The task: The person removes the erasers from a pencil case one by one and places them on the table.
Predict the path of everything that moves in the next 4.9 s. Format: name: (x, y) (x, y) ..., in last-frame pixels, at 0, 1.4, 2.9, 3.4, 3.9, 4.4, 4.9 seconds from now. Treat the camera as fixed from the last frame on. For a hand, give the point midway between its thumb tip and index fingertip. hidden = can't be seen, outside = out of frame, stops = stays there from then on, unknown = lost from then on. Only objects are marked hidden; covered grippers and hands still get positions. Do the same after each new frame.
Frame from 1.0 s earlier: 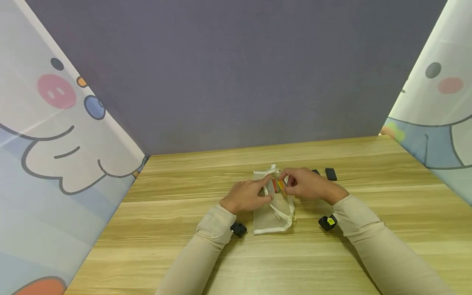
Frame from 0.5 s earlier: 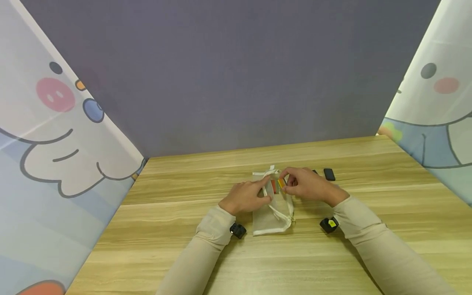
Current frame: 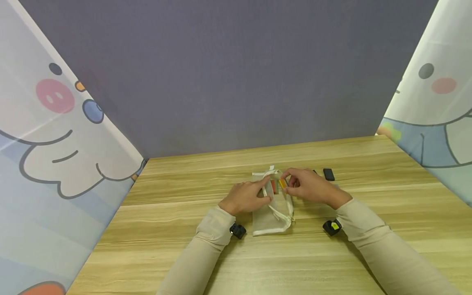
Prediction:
yellow and blue eraser: (284, 184) (292, 180) (315, 169) (320, 168) (329, 169) (337, 171) (346, 180)
right hand: (284, 188) (293, 185) (318, 173) (323, 172) (331, 171) (340, 171) (349, 181)

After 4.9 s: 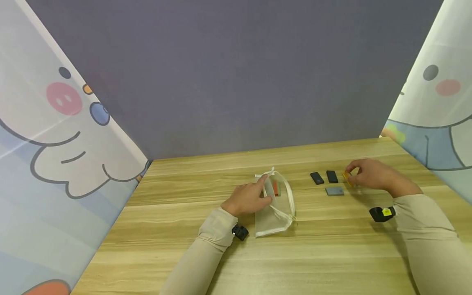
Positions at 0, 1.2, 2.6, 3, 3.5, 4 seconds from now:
right hand: (351, 179) (354, 182) (312, 185) (299, 193) (291, 196) (287, 199)

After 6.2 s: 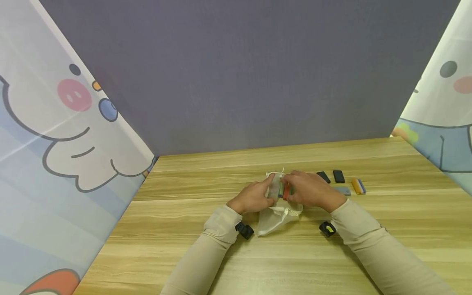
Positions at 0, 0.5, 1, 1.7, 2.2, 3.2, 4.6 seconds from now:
orange and green eraser: (288, 191) (288, 191) (288, 190) (289, 187) (289, 185) (294, 176) (301, 170)
right hand: (287, 196) (287, 197) (287, 194) (287, 194) (289, 190) (295, 182) (303, 174)

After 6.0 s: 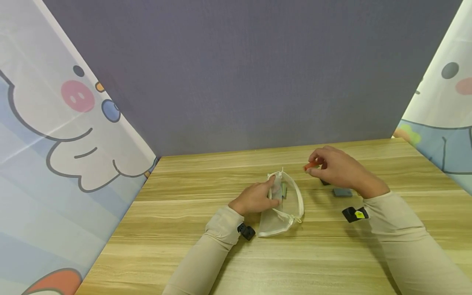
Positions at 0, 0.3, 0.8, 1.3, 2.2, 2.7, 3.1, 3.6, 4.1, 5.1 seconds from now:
orange and green eraser: (311, 166) (314, 165) (317, 166) (320, 172) (322, 182) (322, 191) (322, 193) (322, 194) (324, 195) hidden
right hand: (312, 169) (314, 169) (318, 170) (321, 175) (323, 187) (324, 193) (323, 194) (324, 193) (315, 184) (298, 187)

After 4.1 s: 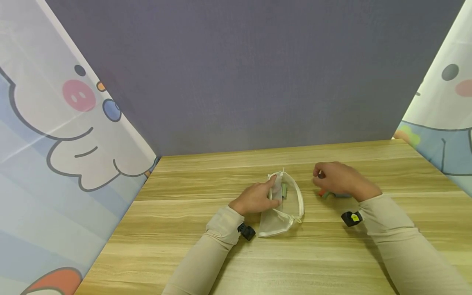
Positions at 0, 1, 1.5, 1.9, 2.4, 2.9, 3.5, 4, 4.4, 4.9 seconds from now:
right hand: (315, 182) (298, 186) (293, 190) (289, 191) (288, 193) (287, 193) (286, 194) (286, 196) (289, 195) (290, 199)

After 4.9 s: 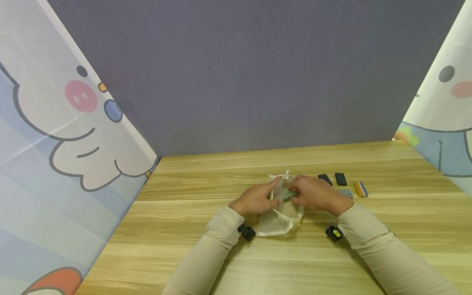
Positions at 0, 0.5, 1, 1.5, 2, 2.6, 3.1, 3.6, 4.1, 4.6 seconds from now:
pale green eraser: (289, 195) (289, 197) (291, 195) (292, 194) (294, 190) (298, 177) (308, 173) (315, 173) (322, 178) (326, 188)
right hand: (291, 198) (294, 201) (296, 198) (298, 197) (299, 193) (304, 182) (314, 179) (319, 178) (328, 180) (331, 189)

